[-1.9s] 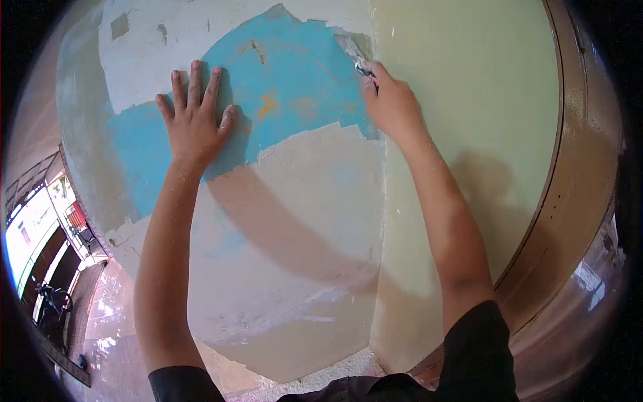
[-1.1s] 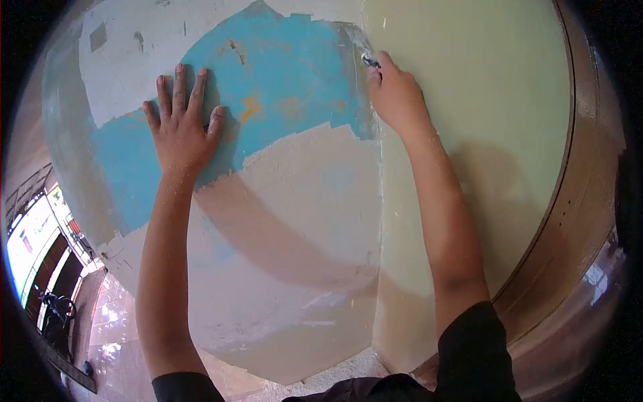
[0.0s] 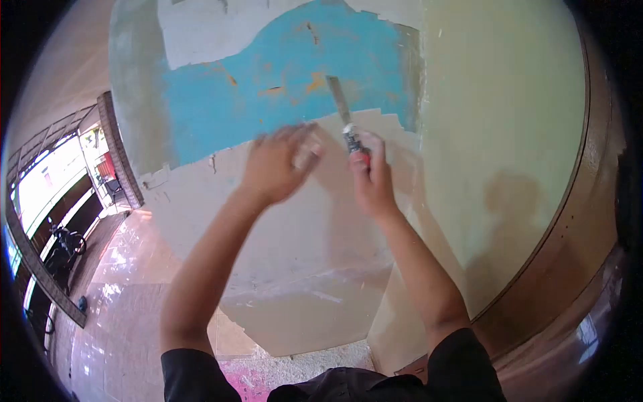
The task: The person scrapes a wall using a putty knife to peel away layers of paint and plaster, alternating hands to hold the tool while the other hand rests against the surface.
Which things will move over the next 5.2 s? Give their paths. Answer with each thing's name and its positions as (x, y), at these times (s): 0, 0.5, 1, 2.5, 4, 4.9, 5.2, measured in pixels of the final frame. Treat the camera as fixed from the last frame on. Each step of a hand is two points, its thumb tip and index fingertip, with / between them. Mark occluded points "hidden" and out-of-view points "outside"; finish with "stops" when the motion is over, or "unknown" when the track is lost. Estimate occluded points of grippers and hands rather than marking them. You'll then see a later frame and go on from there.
putty knife with black and red handle: (348, 127) (220, 111) (173, 125) (161, 63) (149, 15) outside (161, 4)
left hand: (318, 153)/(308, 124) (220, 140)/(208, 106) (185, 147)/(174, 117) (163, 78)/(159, 58) (157, 27)/(154, 33) (150, 1)/outside (159, 6)/outside
right hand: (353, 157)/(357, 136) (307, 122)/(302, 104) (349, 62)/(351, 38) stops

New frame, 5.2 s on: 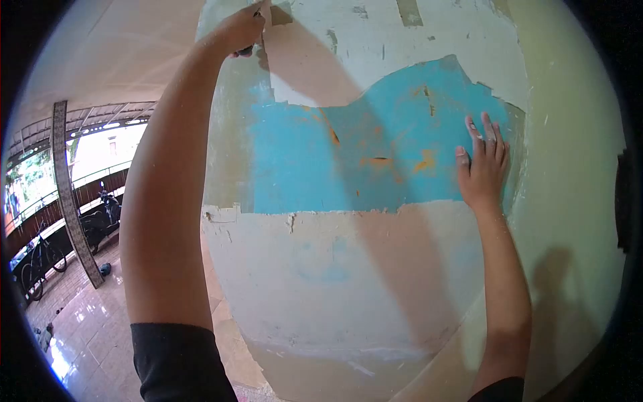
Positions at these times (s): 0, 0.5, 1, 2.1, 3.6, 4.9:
putty knife with black and red handle: (258, 20) (316, 5) outside (304, 165) (507, 179) (513, 168)
left hand: (256, 21)/(265, 7) (316, 11)/outside (312, 29)/(306, 20) (299, 203)/(307, 154) (344, 149)/(353, 114) unknown

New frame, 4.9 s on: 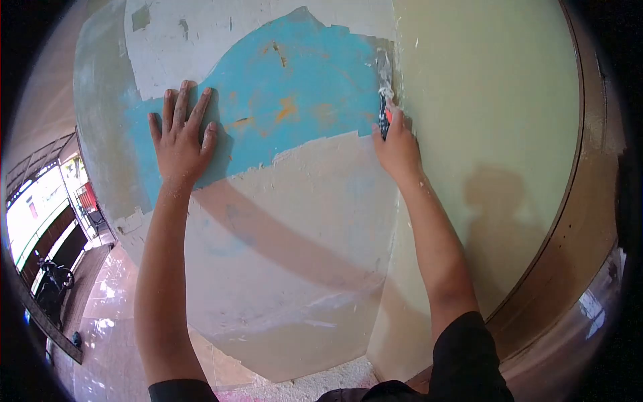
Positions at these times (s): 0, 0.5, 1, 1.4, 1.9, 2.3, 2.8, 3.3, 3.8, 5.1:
putty knife with black and red handle: (386, 92) (378, 88) (335, 83) (348, 63) (339, 113) (312, 55) (297, 56) (276, 37) (281, 64) (268, 5)
right hand: (376, 126)/(392, 103) (367, 122)/(382, 99) (328, 118)/(342, 89) (339, 96)/(356, 72) (331, 149)/(347, 126) (312, 92)/(331, 74) (308, 88)/(318, 65) (280, 67)/(293, 44) (284, 100)/(301, 77) (274, 26)/outside

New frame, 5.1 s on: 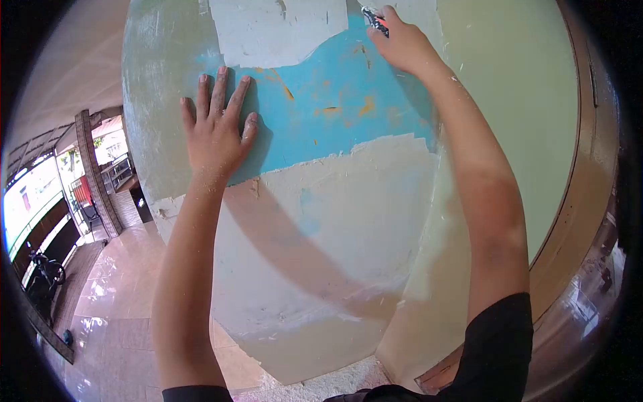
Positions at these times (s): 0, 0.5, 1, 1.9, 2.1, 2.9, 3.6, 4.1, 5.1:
putty knife with black and red handle: (368, 14) (385, 42) (386, 54) (369, 19) (363, 1) outside (409, 128) (412, 164) (387, 298)
right hand: (375, 35)/(385, 14) (391, 66)/(401, 49) (390, 80)/(397, 62) (367, 41)/(375, 25) (363, 18)/(371, 4) outside (404, 163)/(411, 140) (409, 192)/(415, 171) (390, 310)/(394, 300)

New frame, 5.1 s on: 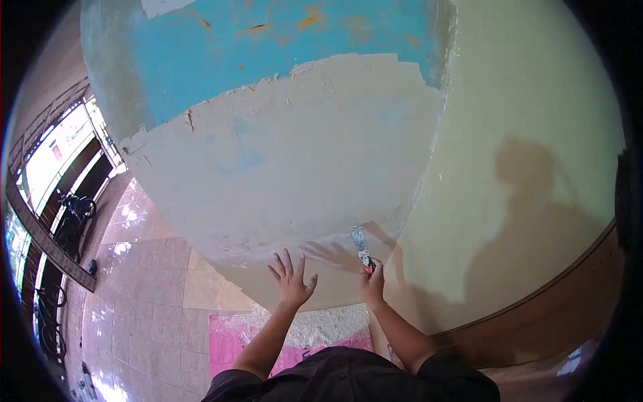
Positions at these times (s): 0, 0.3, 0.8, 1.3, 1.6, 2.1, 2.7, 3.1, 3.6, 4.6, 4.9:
putty knife with black and red handle: (364, 254) (356, 244) (318, 238) (300, 235) (273, 228) (265, 217) (169, 97) (154, 68) (158, 62) (156, 39) (163, 23)
left hand: (315, 275)/(301, 253) (307, 270)/(291, 247) (320, 259)/(312, 232) (305, 249)/(306, 234) (277, 234)/(283, 228) (263, 229)/(265, 215) (180, 132)/(156, 97) (164, 88)/(155, 59) (164, 75)/(157, 45) (168, 57)/(155, 28) (177, 50)/(166, 17)
right hand: (363, 270)/(371, 259) (352, 259)/(361, 248) (328, 254)/(325, 244) (314, 246)/(312, 242) (300, 247)/(304, 233) (298, 240)/(298, 212) (310, 22)/outside outside unknown

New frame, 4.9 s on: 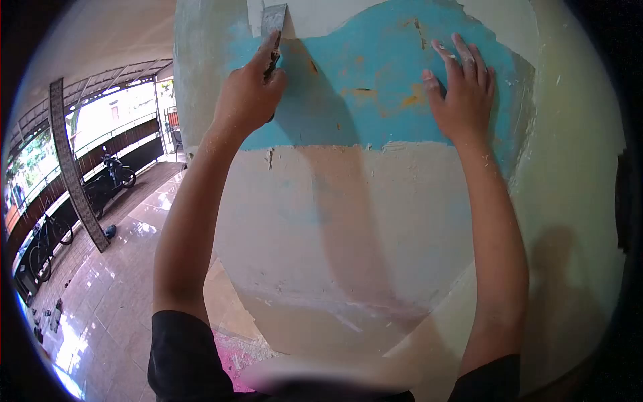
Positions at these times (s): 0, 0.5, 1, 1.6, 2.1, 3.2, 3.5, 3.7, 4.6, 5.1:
putty knife with black and red handle: (270, 48) (265, 33) (261, 38) (268, 39) (283, 58) (293, 74) (264, 71) (268, 66) (297, 93) (293, 77)
left hand: (279, 84)/(273, 43) (272, 49)/(273, 14) (274, 54)/(271, 26) (279, 67)/(280, 32) (286, 73)/(284, 38) (289, 84)/(290, 49) (270, 93)/(262, 54) (272, 88)/(263, 45) (301, 103)/(285, 51) (300, 95)/(291, 49)

